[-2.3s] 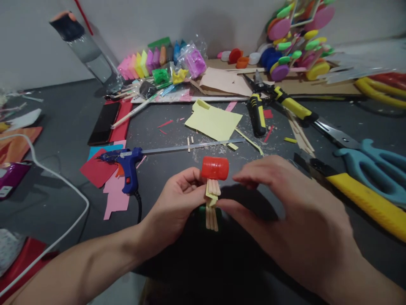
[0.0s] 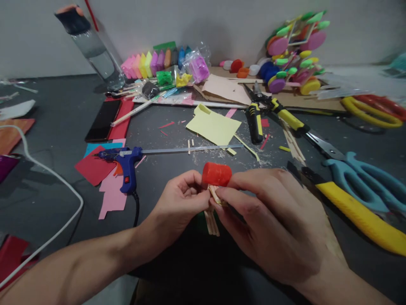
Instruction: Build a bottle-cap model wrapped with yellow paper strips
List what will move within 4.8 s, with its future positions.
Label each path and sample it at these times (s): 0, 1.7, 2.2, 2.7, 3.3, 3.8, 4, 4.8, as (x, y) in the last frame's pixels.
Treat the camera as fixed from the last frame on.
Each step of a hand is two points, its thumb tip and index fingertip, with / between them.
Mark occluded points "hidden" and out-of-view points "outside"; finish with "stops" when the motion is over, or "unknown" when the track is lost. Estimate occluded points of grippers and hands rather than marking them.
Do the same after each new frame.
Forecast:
red and green bottle-cap model with wooden sticks and yellow paper: (214, 197) (214, 199) (214, 197) (224, 205) (215, 199) (213, 192) (212, 190) (209, 191)
left hand: (231, 191)/(214, 188) (237, 193)/(226, 201) (223, 182)/(227, 192) (234, 203)/(240, 208) (229, 197)/(221, 198) (226, 192)/(215, 188) (226, 196)/(217, 188) (215, 176)/(217, 184)
right hand: (222, 197)/(219, 196) (222, 196)/(216, 198) (239, 185)/(237, 162) (226, 192)/(220, 193) (226, 192)/(213, 180) (221, 196)/(210, 191) (219, 195)/(209, 193) (249, 189)/(247, 181)

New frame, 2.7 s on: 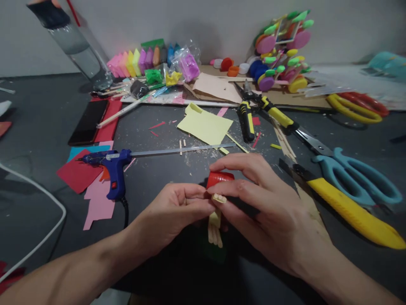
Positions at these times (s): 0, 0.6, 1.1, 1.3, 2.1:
red and green bottle-cap model with wooden sticks and yellow paper: (216, 208) (207, 203) (204, 195) (204, 193) (200, 194)
left hand: (226, 206)/(233, 210) (221, 199)/(213, 200) (217, 195)/(207, 190) (217, 200)/(209, 190) (206, 178)/(209, 186)
right hand: (218, 195)/(211, 196) (218, 195)/(203, 183) (213, 199)/(201, 195) (211, 198)/(200, 197) (241, 190)/(240, 181)

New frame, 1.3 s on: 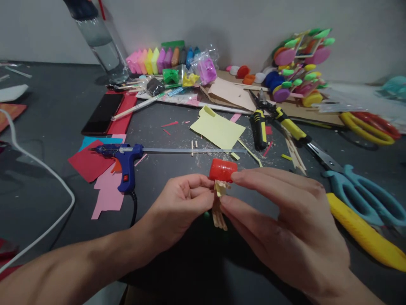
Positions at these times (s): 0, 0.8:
left hand: (235, 203)/(224, 193) (224, 180)/(224, 189)
right hand: (227, 201)/(218, 198) (258, 196)/(255, 187)

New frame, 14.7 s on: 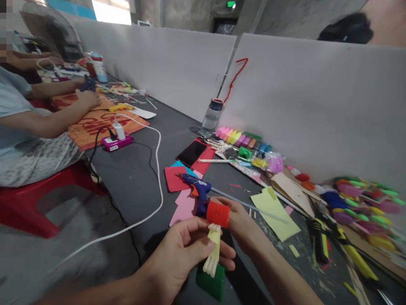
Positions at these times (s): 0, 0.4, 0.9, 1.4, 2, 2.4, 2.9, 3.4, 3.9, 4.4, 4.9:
red and green bottle-cap model with wooden sticks and yellow paper: (214, 244) (291, 283) outside (305, 301) (306, 304) (302, 300) (305, 302) (304, 304) outside (296, 304) outside
left hand: (226, 234)/(222, 233) (315, 278)/(303, 276) outside (314, 298)/outside (311, 295)/outside (320, 299)/outside (318, 302)/outside (313, 304)/outside outside (311, 299)/(309, 304) outside/(296, 279)

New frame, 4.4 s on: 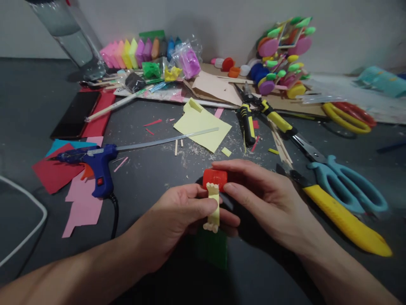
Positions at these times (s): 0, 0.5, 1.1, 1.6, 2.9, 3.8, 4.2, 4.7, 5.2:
red and green bottle-cap model with wooden sticks and yellow paper: (213, 213) (213, 227) (214, 232) (217, 221) (217, 227) (221, 237) (225, 232) (226, 230) (238, 227)
left hand: (226, 198)/(229, 200) (228, 204)/(220, 181) (224, 205)/(223, 201) (222, 201)/(221, 204) (221, 201)/(222, 204) (225, 206)/(225, 205) (213, 189)/(229, 199) (229, 204)/(221, 191) (219, 189)/(213, 165)
right hand: (222, 183)/(212, 168) (222, 193)/(214, 184) (217, 197)/(215, 192) (231, 200)/(225, 193) unknown

